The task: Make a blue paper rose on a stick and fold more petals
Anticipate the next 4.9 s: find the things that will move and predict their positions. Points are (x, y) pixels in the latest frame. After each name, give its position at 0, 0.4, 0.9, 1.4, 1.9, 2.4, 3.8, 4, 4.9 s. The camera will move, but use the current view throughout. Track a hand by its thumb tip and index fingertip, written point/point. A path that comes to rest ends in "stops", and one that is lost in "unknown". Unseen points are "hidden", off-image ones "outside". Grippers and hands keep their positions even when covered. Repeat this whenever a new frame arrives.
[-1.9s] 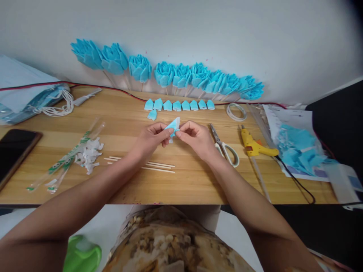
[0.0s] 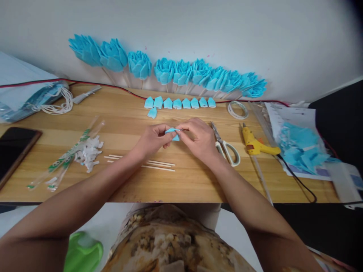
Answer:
left hand: (178, 134)/(172, 139) (178, 135)/(172, 139) (179, 134)/(172, 139) (180, 133)/(172, 138) (180, 131)/(173, 137) (178, 130)/(171, 135) (176, 128)/(170, 132) (176, 126)/(171, 133) (176, 133)/(170, 136)
right hand: (178, 130)/(176, 132) (178, 129)/(176, 128) (180, 129)/(174, 130) (183, 127)/(172, 130) (183, 127)/(171, 130) (183, 122)/(178, 131) (177, 132)/(180, 135) stops

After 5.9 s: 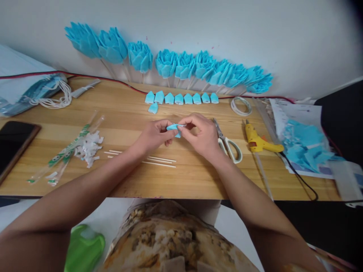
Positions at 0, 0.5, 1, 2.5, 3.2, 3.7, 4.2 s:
left hand: (181, 133)/(174, 134) (179, 128)/(172, 132) (181, 126)/(173, 129) (178, 123)/(172, 128) (180, 125)/(173, 129) (176, 119)/(170, 124) (179, 123)/(172, 127)
right hand: (179, 126)/(178, 127) (182, 124)/(171, 124) (184, 124)/(170, 124) (181, 125)/(183, 130) (181, 123)/(181, 129) (179, 127)/(182, 130) (178, 129)/(182, 132)

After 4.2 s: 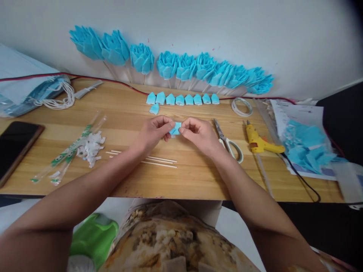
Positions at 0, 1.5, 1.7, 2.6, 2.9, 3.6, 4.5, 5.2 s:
folded blue paper petal: (176, 128) (173, 126) (173, 126) (180, 133) (178, 132) (178, 131) (180, 133) (181, 134)
left hand: (180, 123)/(173, 128) (175, 127)/(171, 129) (176, 127)/(171, 129) (184, 136)/(178, 137) (185, 135)/(177, 138) (185, 133)/(176, 137) (182, 136)/(175, 139) (183, 137)/(177, 141)
right hand: (179, 129)/(183, 132) (221, 130)/(218, 129) (221, 129)/(218, 129) (194, 134)/(189, 134) (187, 135)/(180, 135) (186, 135)/(178, 134) (188, 129)/(183, 119) (183, 131)/(177, 124)

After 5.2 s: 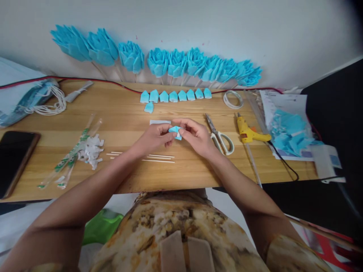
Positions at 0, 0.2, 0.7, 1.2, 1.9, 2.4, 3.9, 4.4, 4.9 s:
right hand: (178, 130)/(172, 123) (179, 128)/(173, 122) (180, 128)/(174, 121) (179, 130)/(174, 117) (182, 127)/(176, 116) (176, 132)/(172, 119) (212, 118)/(210, 120) (214, 116)/(212, 118) (191, 129)/(186, 130)

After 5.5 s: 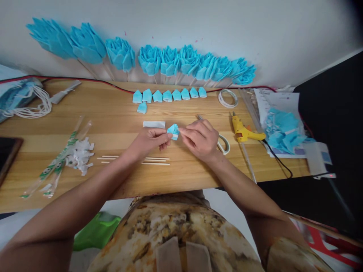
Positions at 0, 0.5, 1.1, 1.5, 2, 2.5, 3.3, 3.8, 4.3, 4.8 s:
folded blue paper petal: (174, 131) (173, 132) (174, 132) (176, 134) (176, 135) (174, 135) (174, 132) (177, 133) (115, 99) (119, 101)
left hand: (174, 136)/(168, 144) (175, 134)/(170, 141) (174, 134)/(169, 140) (177, 136)/(169, 143) (175, 139)/(169, 144) (173, 134)/(169, 137) (173, 136)/(168, 139) (171, 133)/(167, 137) (114, 99)/(110, 105) (117, 96)/(115, 101)
right hand: (184, 133)/(177, 132) (182, 134)/(175, 134) (187, 131)/(179, 124) (178, 135)/(175, 120) (181, 131)/(176, 120) (182, 130)/(176, 120) (179, 133)/(174, 121) (183, 129)/(178, 118) (189, 124)/(182, 117) (189, 124)/(182, 119)

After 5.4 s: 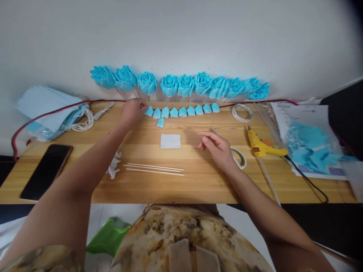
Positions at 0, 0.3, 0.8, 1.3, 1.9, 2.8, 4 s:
white and blue paper rectangle: (171, 141) (171, 141) (171, 141) (171, 141) (175, 138) (190, 121) (177, 135)
left hand: (147, 107)/(148, 108) (142, 108)/(145, 103) (175, 136)/(177, 133) (164, 137)/(166, 139) (185, 142)/(181, 121) (171, 124)/(173, 119) (180, 137)/(181, 126)
right hand: (202, 138)/(197, 134) (215, 133)/(209, 126) (239, 150)/(234, 141) (202, 149)/(195, 142) (186, 137)/(186, 137) (200, 123)/(199, 127) (187, 139)/(189, 139)

